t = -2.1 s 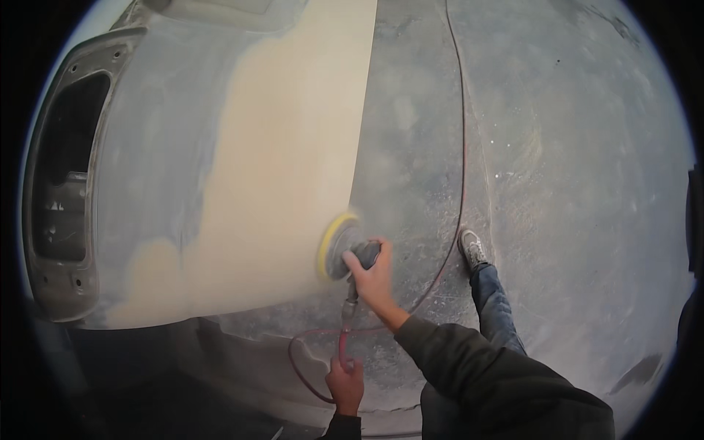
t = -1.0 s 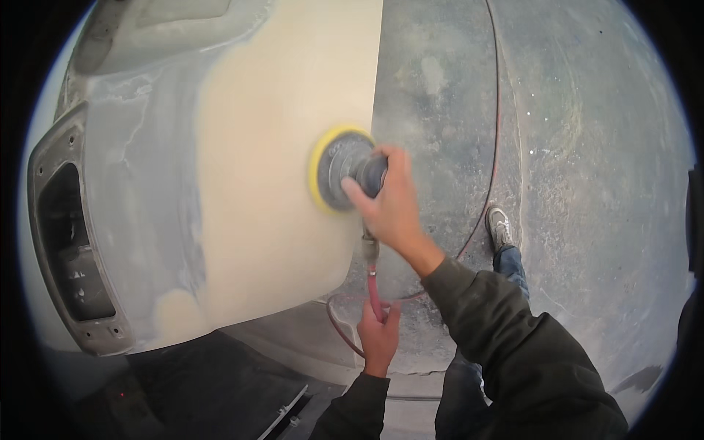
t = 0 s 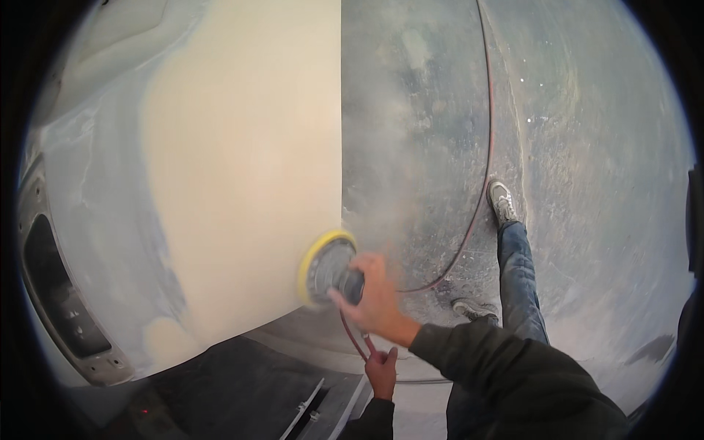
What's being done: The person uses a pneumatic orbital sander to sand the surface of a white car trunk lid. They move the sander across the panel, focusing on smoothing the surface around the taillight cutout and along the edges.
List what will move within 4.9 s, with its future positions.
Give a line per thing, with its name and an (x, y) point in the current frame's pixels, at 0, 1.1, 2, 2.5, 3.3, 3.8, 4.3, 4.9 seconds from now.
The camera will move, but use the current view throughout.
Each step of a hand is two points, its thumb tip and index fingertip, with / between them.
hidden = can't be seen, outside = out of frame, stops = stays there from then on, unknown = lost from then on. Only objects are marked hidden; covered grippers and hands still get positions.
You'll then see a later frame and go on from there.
pneumatic orbital sander with yellow pad: (336, 273) (340, 202) (345, 195) (344, 58) (267, 166) (315, 198) (327, 194) (299, 146)
red air hose: (370, 344) (373, 326) (369, 330) (382, 256) (378, 326) (394, 334) (401, 333) (394, 310)
left hand: (395, 347)/(391, 359) (401, 328)/(388, 337) (399, 333)/(386, 342) (425, 298)/(407, 301) (419, 362)/(399, 359) (430, 372)/(411, 367) (436, 371)/(416, 365) (436, 354)/(415, 349)
right hand: (333, 290)/(354, 261) (337, 221)/(362, 187) (343, 212)/(369, 184) (341, 67)/(369, 46) (274, 194)/(283, 145) (318, 220)/(334, 184) (324, 214)/(346, 177) (296, 171)/(318, 131)

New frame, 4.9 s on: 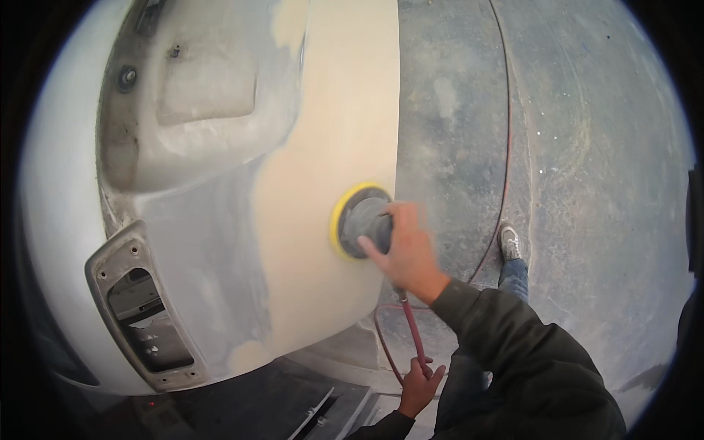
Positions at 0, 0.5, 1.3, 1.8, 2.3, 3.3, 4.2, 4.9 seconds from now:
pneumatic orbital sander with yellow pad: (367, 222) (383, 185) (361, 161) (386, 134) (362, 114) (356, 217) (360, 164) (387, 162)
red air hose: (415, 332) (420, 311) (516, 46) (417, 272) (420, 266) (428, 315) (403, 306) (405, 306)
left hand: (444, 367)/(428, 362) (449, 350)/(431, 342) (449, 315)/(435, 306) (448, 310)/(431, 305) (455, 309)/(436, 304) (456, 348)/(441, 346) (434, 343)/(418, 347) (433, 344)/(418, 347)
right hand: (364, 239)/(382, 213) (379, 201)/(404, 173) (358, 170)/(378, 145) (384, 140)/(409, 121) (357, 126)/(382, 98) (358, 234)/(372, 201) (357, 173)/(385, 146) (386, 164)/(410, 145)

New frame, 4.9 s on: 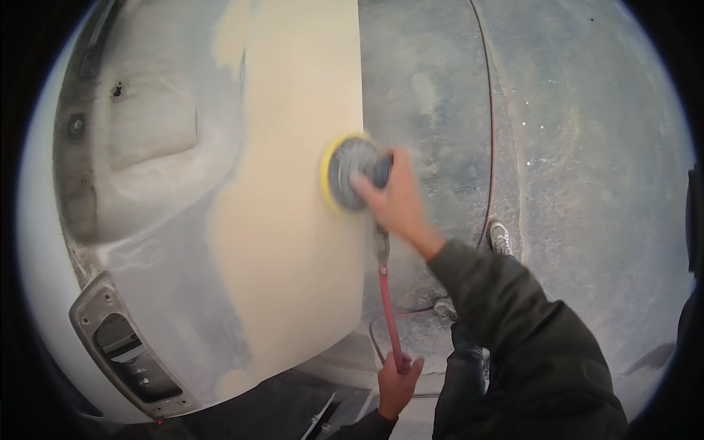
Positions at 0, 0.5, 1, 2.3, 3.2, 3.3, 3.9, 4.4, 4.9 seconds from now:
pneumatic orbital sander with yellow pad: (357, 173) (354, 196) (382, 159) (381, 193) (371, 231) (355, 283) (309, 294) (344, 304) (304, 348)
red air hose: (391, 320) (397, 332) (400, 304) (412, 318) (413, 335) (414, 355) (411, 355) (418, 360) (444, 381)
left hand: (422, 357)/(407, 361) (432, 366)/(416, 367) (435, 348)/(419, 349) (444, 355)/(430, 352) (443, 365)/(428, 360) (443, 374)/(429, 370) (434, 373)/(423, 370) (441, 385)/(431, 383) (458, 384)/(448, 377)
right hand: (357, 175)/(383, 152) (354, 206)/(377, 178) (375, 168)/(400, 147) (382, 197)/(405, 177) (371, 244)/(392, 219) (358, 295)/(373, 269) (315, 304)/(322, 278) (350, 315)/(360, 294) (325, 368)/(303, 357)

